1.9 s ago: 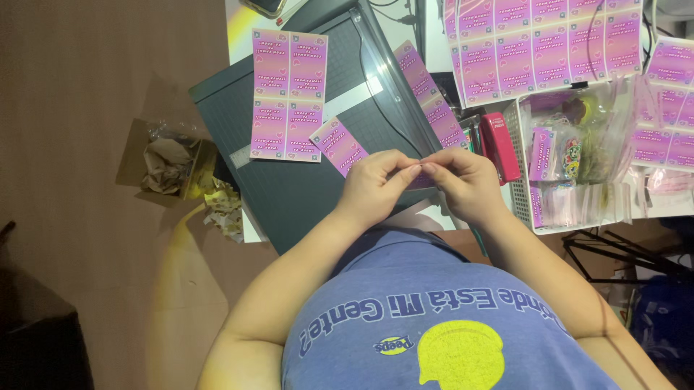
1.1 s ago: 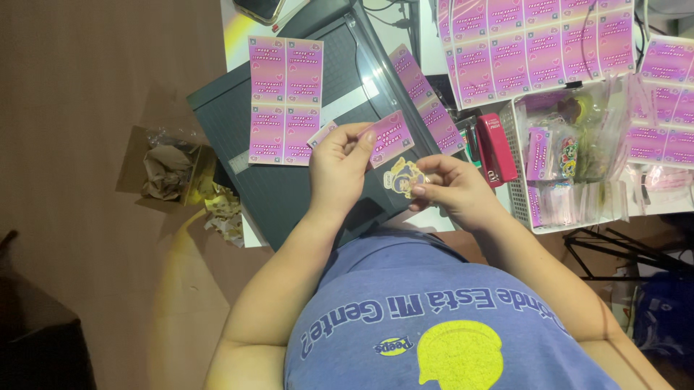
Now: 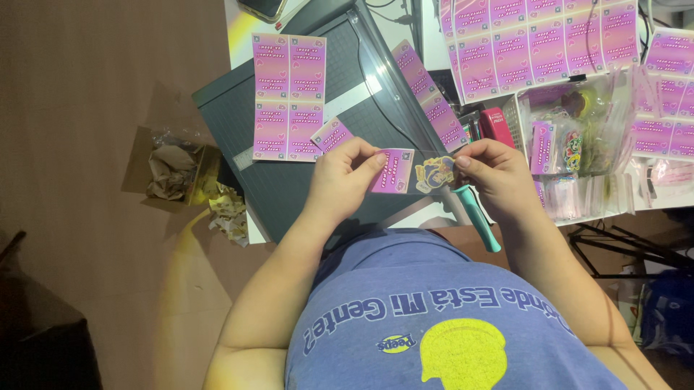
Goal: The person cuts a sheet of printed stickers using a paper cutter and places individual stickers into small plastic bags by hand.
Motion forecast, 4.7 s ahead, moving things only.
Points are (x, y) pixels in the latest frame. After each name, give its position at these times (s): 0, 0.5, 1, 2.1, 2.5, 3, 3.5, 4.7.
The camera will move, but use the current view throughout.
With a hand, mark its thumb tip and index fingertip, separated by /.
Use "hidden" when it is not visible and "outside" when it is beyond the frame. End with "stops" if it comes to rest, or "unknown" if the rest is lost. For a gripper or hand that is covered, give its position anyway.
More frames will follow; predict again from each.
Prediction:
clear sticker bag with pink header: (413, 172) (419, 147) (413, 147) (428, 152) (427, 163) (432, 155) (430, 165) (422, 176)
left hand: (382, 157)/(383, 158) (365, 151)/(390, 152) (399, 168)/(399, 165) (411, 183)/(414, 179) (408, 177)/(413, 183) (402, 163)/(404, 172) (385, 158)/(385, 161) (404, 168)/(404, 174)
right hand: (455, 159)/(457, 155) (459, 151)/(459, 153) (436, 171)/(432, 169) (439, 179)/(442, 181) (425, 193)/(426, 196) (427, 189)/(429, 192) (455, 163)/(470, 149) (431, 169)/(438, 169)

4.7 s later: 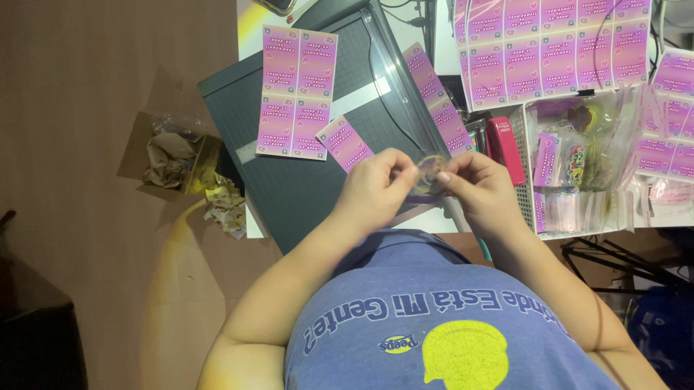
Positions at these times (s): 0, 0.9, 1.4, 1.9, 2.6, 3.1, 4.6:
clear sticker bag with pink header: (428, 181) (423, 184) (424, 186) (410, 212) (415, 176) (426, 198) (477, 169)
left hand: (412, 173)/(410, 178) (416, 170)/(419, 173) (415, 170)/(416, 164) (417, 171)/(420, 166) (387, 157)/(389, 151) (412, 178)/(413, 176) (457, 190)/(462, 178)
right hand: (437, 175)/(443, 175) (426, 191)/(439, 156) (433, 193)/(447, 150) (431, 186)/(438, 186) (439, 195)/(443, 164) (433, 170)/(431, 173) (521, 144)/(522, 138)

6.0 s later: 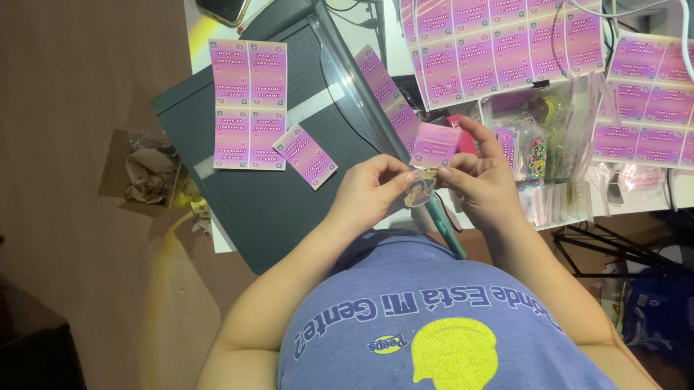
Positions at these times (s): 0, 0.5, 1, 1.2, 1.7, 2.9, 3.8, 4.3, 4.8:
clear sticker bag with pink header: (428, 165) (414, 152) (418, 151) (422, 150) (444, 145) (419, 174) (442, 179) (530, 98) (533, 91)
left hand: (411, 176)/(410, 175) (397, 161)/(400, 164) (401, 173)/(397, 152) (399, 171)/(396, 152) (415, 178)/(401, 150) (387, 163)/(390, 146) (408, 185)/(410, 175) (405, 196)/(404, 183) (384, 197)/(383, 190)
right hand: (439, 172)/(461, 120) (437, 175)/(454, 121) (428, 183)/(452, 127) (421, 190)/(450, 128) (427, 178)/(466, 124) (407, 203)/(424, 147) (515, 139)/(517, 115) (549, 96)/(535, 89) (542, 71)/(537, 59)

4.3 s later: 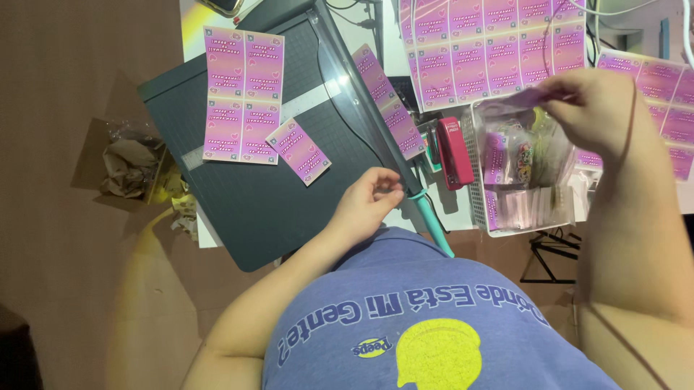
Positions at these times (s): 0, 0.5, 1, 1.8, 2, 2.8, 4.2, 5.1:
small pink label card: (298, 152) (298, 152) (298, 152) (301, 148) (330, 146) (340, 156) (345, 126) (345, 128)
paper cutter blade arm with teal handle: (380, 126) (380, 126) (380, 126) (380, 126) (380, 126) (398, 136) (421, 118) (421, 118)
left hand: (400, 194)/(398, 181) (378, 194)/(377, 187) (365, 191)/(364, 183) (319, 171)/(320, 165) (329, 171)/(333, 167) (358, 179)/(354, 153) (354, 134)/(353, 134) (351, 137)/(352, 138)
right hand: (540, 102)/(527, 94) (532, 80)/(527, 68) (592, 136)/(608, 113) (475, 160)/(478, 155) (423, 174)/(425, 164) (439, 224)/(438, 178) (362, 111)/(362, 103) (371, 124)/(367, 111)

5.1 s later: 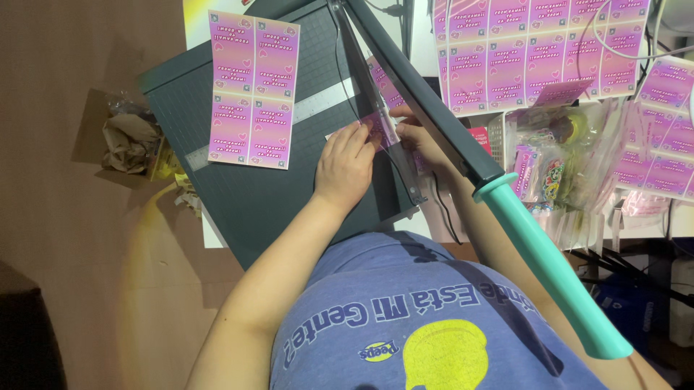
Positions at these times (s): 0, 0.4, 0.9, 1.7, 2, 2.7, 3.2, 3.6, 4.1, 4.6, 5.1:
small pink label card: (363, 132) (363, 133) (364, 132) (365, 132) (365, 131) (364, 130) (364, 131) (363, 131) (361, 146) (357, 149) (355, 151)
paper cutter blade arm with teal handle: (449, 130) (449, 130) (449, 130) (449, 130) (449, 130) (449, 130) (449, 130) (449, 130) (436, 142) (418, 150) (410, 143)
right hand: (392, 127)/(388, 111) (394, 135)/(383, 113) (400, 138)/(389, 114) (397, 136)/(387, 112) (397, 138)/(390, 113) (396, 138)/(387, 114) (397, 135)/(388, 110) (396, 134)/(392, 112) (504, 255)/(495, 224) (461, 249)/(459, 225) (444, 243)/(448, 220)

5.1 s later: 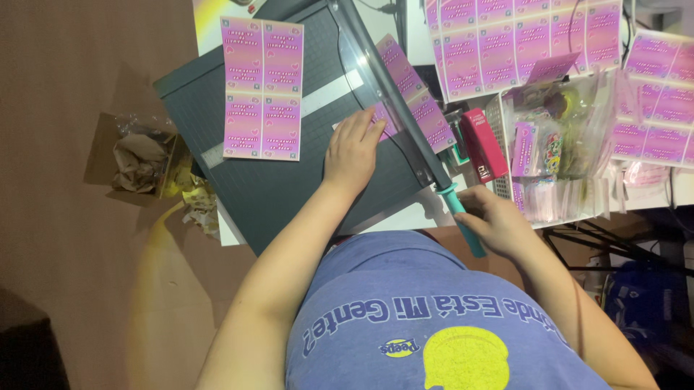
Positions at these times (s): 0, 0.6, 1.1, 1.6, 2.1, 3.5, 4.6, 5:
small pink label card: (365, 125) (346, 135) (304, 127) (294, 129) stops
paper cutter blade arm with teal handle: (413, 128) (400, 117) (400, 117) (400, 117) (400, 117) (400, 117) (400, 117) (405, 123)
pink two-label strip: (418, 94) (418, 94) (406, 88) (413, 79) (511, 20) (464, 40) stops
pink two-label strip with black mark: hidden hidden hidden (382, 117) (391, 110) (338, 178) (343, 165) (339, 169)
left hand: (377, 133)/(382, 123) (341, 147)/(330, 107) (284, 117)/(286, 105) (357, 119)/(334, 95) (388, 135)/(381, 112) (324, 176)/(324, 170) (360, 184)/(354, 165) (360, 180)/(362, 166)
right hand: (454, 219)/(456, 197) (455, 195)/(454, 181) (430, 117)/(431, 83) (431, 121)/(434, 92) (511, 57)/(523, 48) (426, 109)/(427, 104) (417, 127)/(416, 106) (445, 215)/(444, 165)

